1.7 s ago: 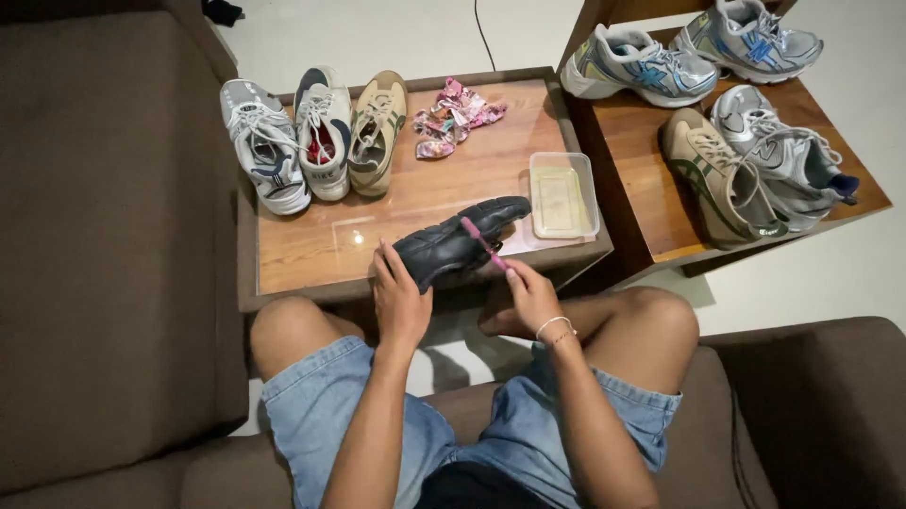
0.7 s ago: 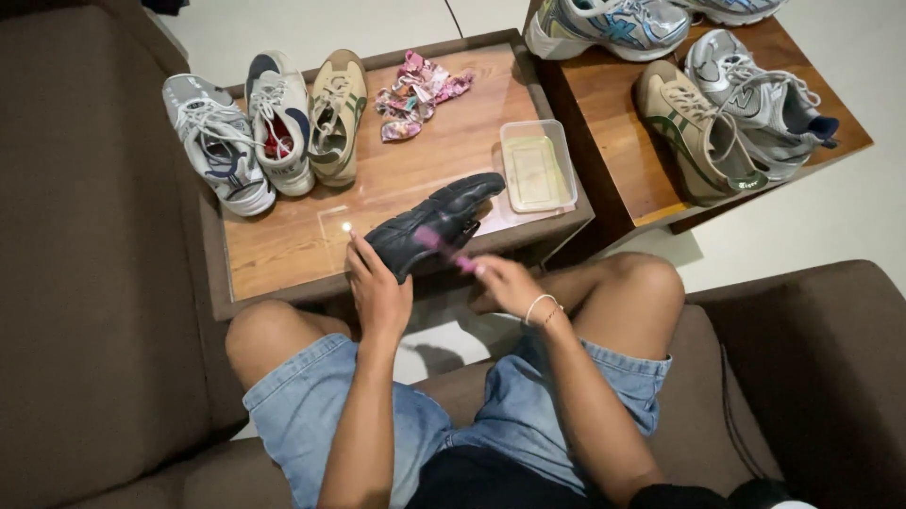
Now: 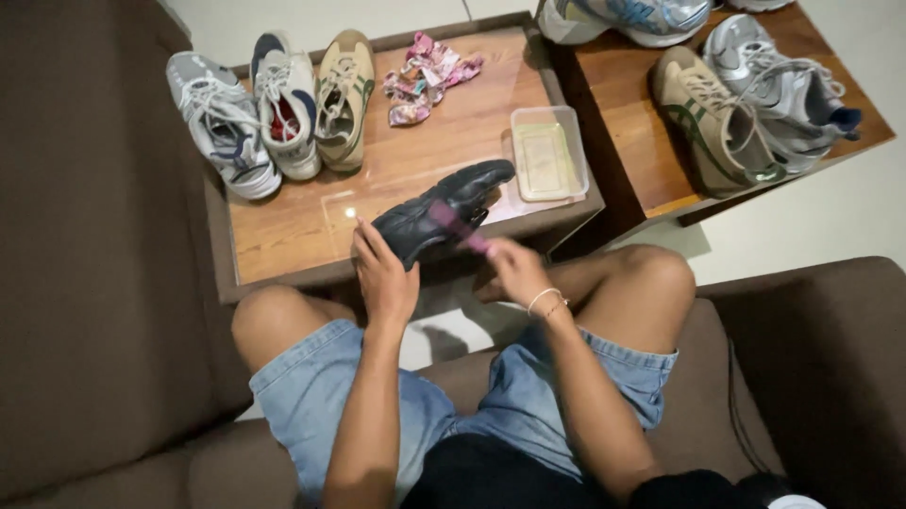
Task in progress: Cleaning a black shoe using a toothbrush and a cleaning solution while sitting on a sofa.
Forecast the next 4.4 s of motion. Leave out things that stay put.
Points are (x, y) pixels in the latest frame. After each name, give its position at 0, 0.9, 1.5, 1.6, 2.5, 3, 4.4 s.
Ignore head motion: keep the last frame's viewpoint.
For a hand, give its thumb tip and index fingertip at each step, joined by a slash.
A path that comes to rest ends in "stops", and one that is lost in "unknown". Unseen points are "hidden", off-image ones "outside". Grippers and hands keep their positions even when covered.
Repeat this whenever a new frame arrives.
black leather shoe: (439, 212) (440, 215) (440, 217) (440, 217) (442, 214) (431, 203) (421, 218)
pink toothbrush: (470, 236) (451, 259) (467, 243) (480, 225) (558, 184) (534, 189) (457, 242)
left hand: (414, 266)/(359, 217) (413, 266)/(358, 220) (411, 266)/(359, 222) (413, 267)/(360, 222) (417, 268)/(365, 219) (391, 237)/(353, 215) (355, 231)/(375, 245)
right hand: (488, 253)/(479, 249) (475, 270)/(467, 265) (484, 263)/(471, 255) (502, 254)/(490, 215) (560, 218)/(561, 186) (541, 230)/(539, 195) (478, 264)/(457, 249)

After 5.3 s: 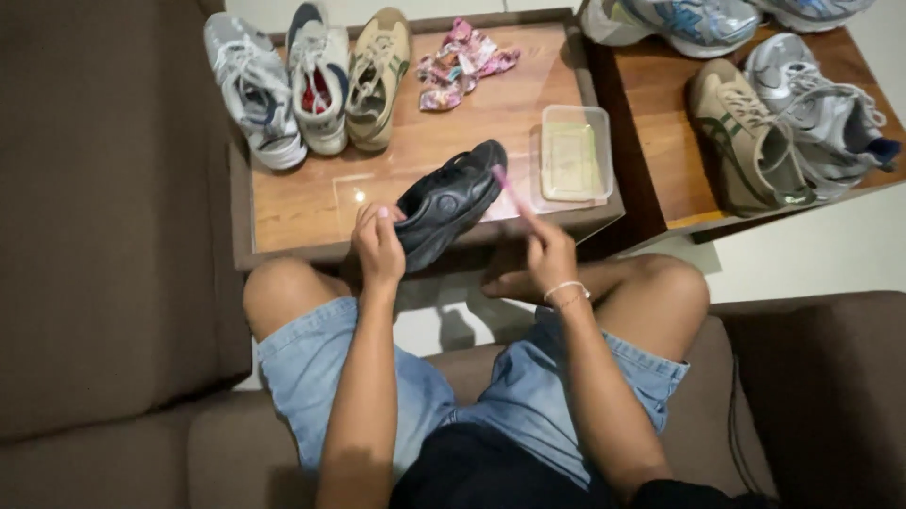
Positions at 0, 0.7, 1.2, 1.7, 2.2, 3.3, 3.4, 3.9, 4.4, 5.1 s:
pink toothbrush: (520, 205) (490, 227) (510, 205) (503, 215) (494, 225) (540, 198) (572, 184) (543, 201) (494, 222) (507, 211)
left hand: (380, 208)/(400, 227) (386, 209)/(403, 228) (393, 210)/(407, 227) (396, 211)/(406, 229) stops
right hand: (534, 237)/(520, 208) (507, 248)/(491, 225) (524, 236)/(512, 207) (516, 237)/(504, 214) (511, 243)/(495, 223) (549, 228)/(539, 200) (576, 223)/(577, 188) (553, 230)/(547, 200) (509, 241)/(493, 221) (519, 236)/(507, 213)

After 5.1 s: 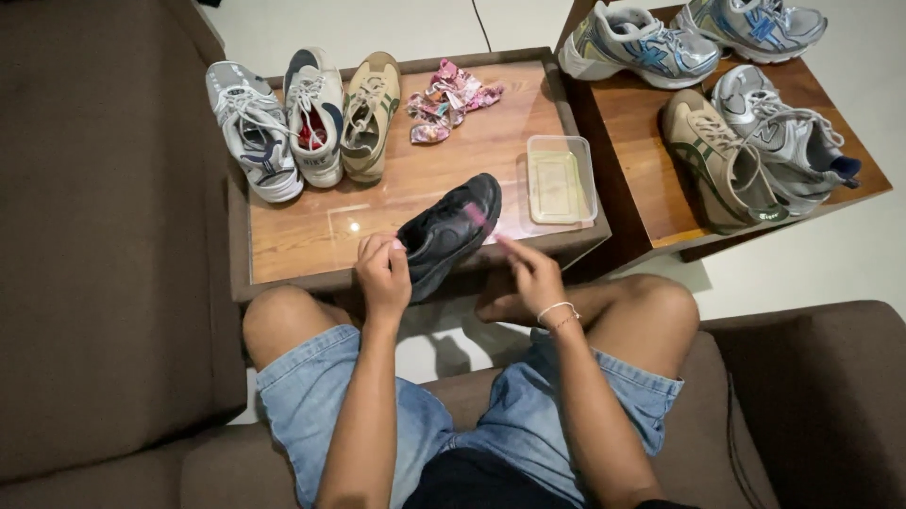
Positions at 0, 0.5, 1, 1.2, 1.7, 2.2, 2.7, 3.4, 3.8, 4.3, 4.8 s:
pink toothbrush: (497, 236) (443, 271) (461, 253) (470, 247) (449, 273) (469, 254) (476, 243) (453, 269) (494, 234) (488, 246) (494, 241)
left hand: (394, 241)/(402, 259) (377, 234)/(392, 247) (368, 234)/(390, 250) (368, 236)/(390, 251) (372, 237)/(393, 253) (376, 237)/(396, 255) (375, 236)/(395, 256) (376, 238)/(396, 259) (385, 239)/(401, 261) (397, 245)/(406, 266) (392, 243)/(404, 264)
right hand: (509, 260)/(497, 237) (463, 288)/(446, 270) (479, 275)/(462, 255) (487, 266)/(470, 248) (471, 288)/(452, 274) (484, 271)/(469, 257) (492, 266)/(480, 245) (472, 284)/(456, 269) (512, 259)/(498, 237) (508, 262)/(491, 245) (514, 258)/(500, 243)

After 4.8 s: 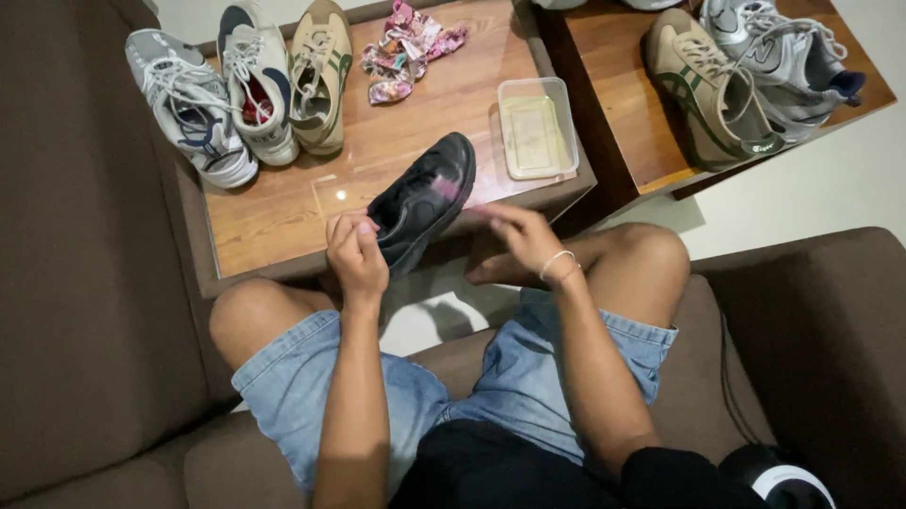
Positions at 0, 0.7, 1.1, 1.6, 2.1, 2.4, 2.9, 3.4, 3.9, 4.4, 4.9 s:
pink toothbrush: (471, 206) (448, 226) (464, 213) (522, 183) (549, 159) (522, 173) (536, 170) (544, 165) (462, 198) (478, 196) (459, 201)
right hand: (494, 222)/(479, 207) (465, 244)/(445, 227) (479, 232)/(462, 213) (525, 207)/(518, 184) (552, 192)/(551, 167) (531, 204)/(531, 173) (543, 196)/(543, 170) (550, 190)/(548, 167) (481, 224)/(467, 202) (493, 215)/(483, 198) (478, 226)/(463, 204)

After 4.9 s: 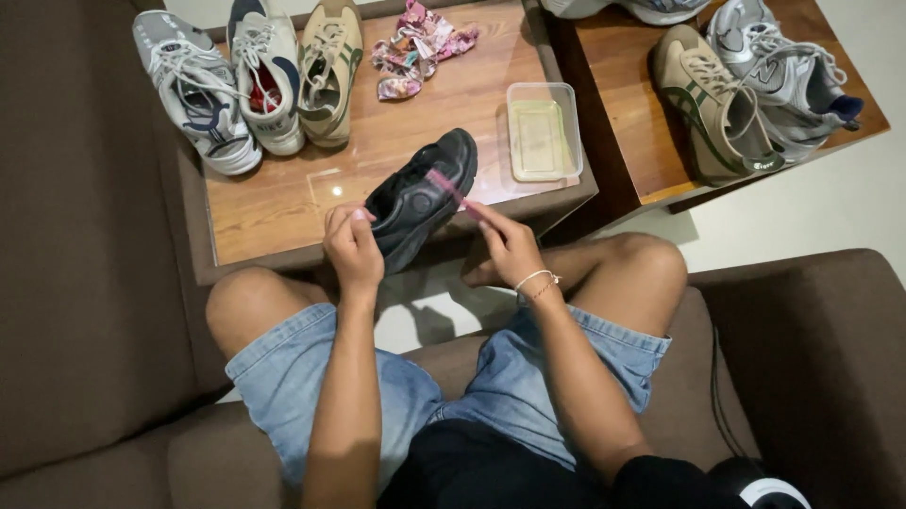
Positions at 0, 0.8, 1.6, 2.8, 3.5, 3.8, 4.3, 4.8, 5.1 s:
black leather shoe: (420, 195) (417, 195) (414, 201) (496, 479) (454, 460) (447, 502) outside outside outside
pink toothbrush: (463, 199) (426, 245) (441, 219) (596, 381) (566, 452) (575, 419) (500, 471) (578, 442) (579, 432)
left hand: (353, 210)/(373, 227) (348, 210)/(369, 225) (340, 213)/(368, 229) outside/(358, 497) outside outside outside outside outside
right hand: (480, 225)/(467, 202) (450, 260)/(433, 245) (465, 242)/(449, 222) (624, 401)/(604, 394) (598, 472)/(561, 462) (606, 448)/(581, 436) (537, 477)/(503, 480) (611, 458)/(578, 451) (610, 446)/(580, 438)

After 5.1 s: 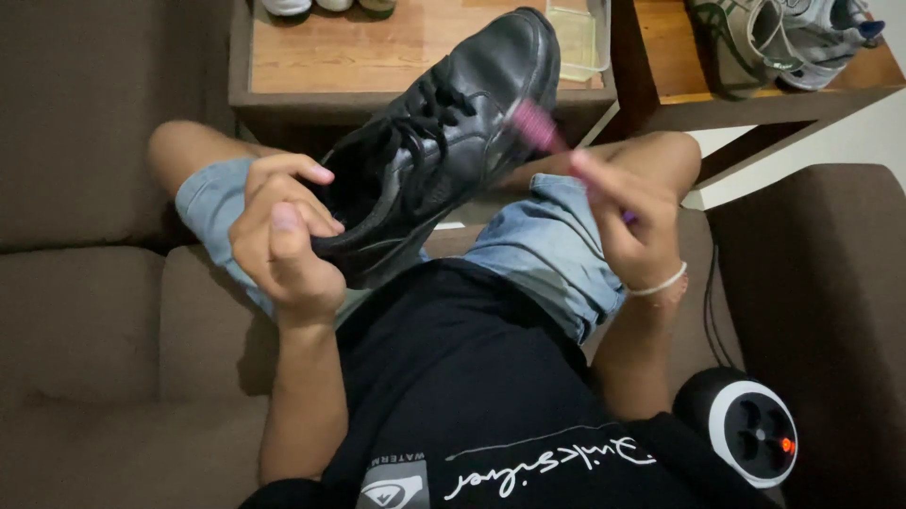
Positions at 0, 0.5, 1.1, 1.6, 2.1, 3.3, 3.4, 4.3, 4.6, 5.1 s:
pink toothbrush: (569, 161) (495, 196) (490, 194) (528, 184) (558, 168) (474, 211) (464, 228) (514, 205) (521, 198) (554, 161)
left hand: (282, 205)/(334, 250) (266, 202)/(334, 242) (257, 201)/(329, 245) (274, 198)/(334, 242) (265, 201)/(326, 248) (264, 198)/(330, 240) (260, 196)/(325, 241) (275, 201)/(334, 242) stops
right hand: (596, 184)/(570, 160) (527, 218)/(501, 193) (524, 216)/(495, 192) (559, 204)/(538, 187) (588, 195)/(559, 170) (511, 227)/(478, 207) (510, 234)/(474, 223) (544, 215)/(519, 202) (555, 207)/(524, 194) (580, 189)/(552, 161)

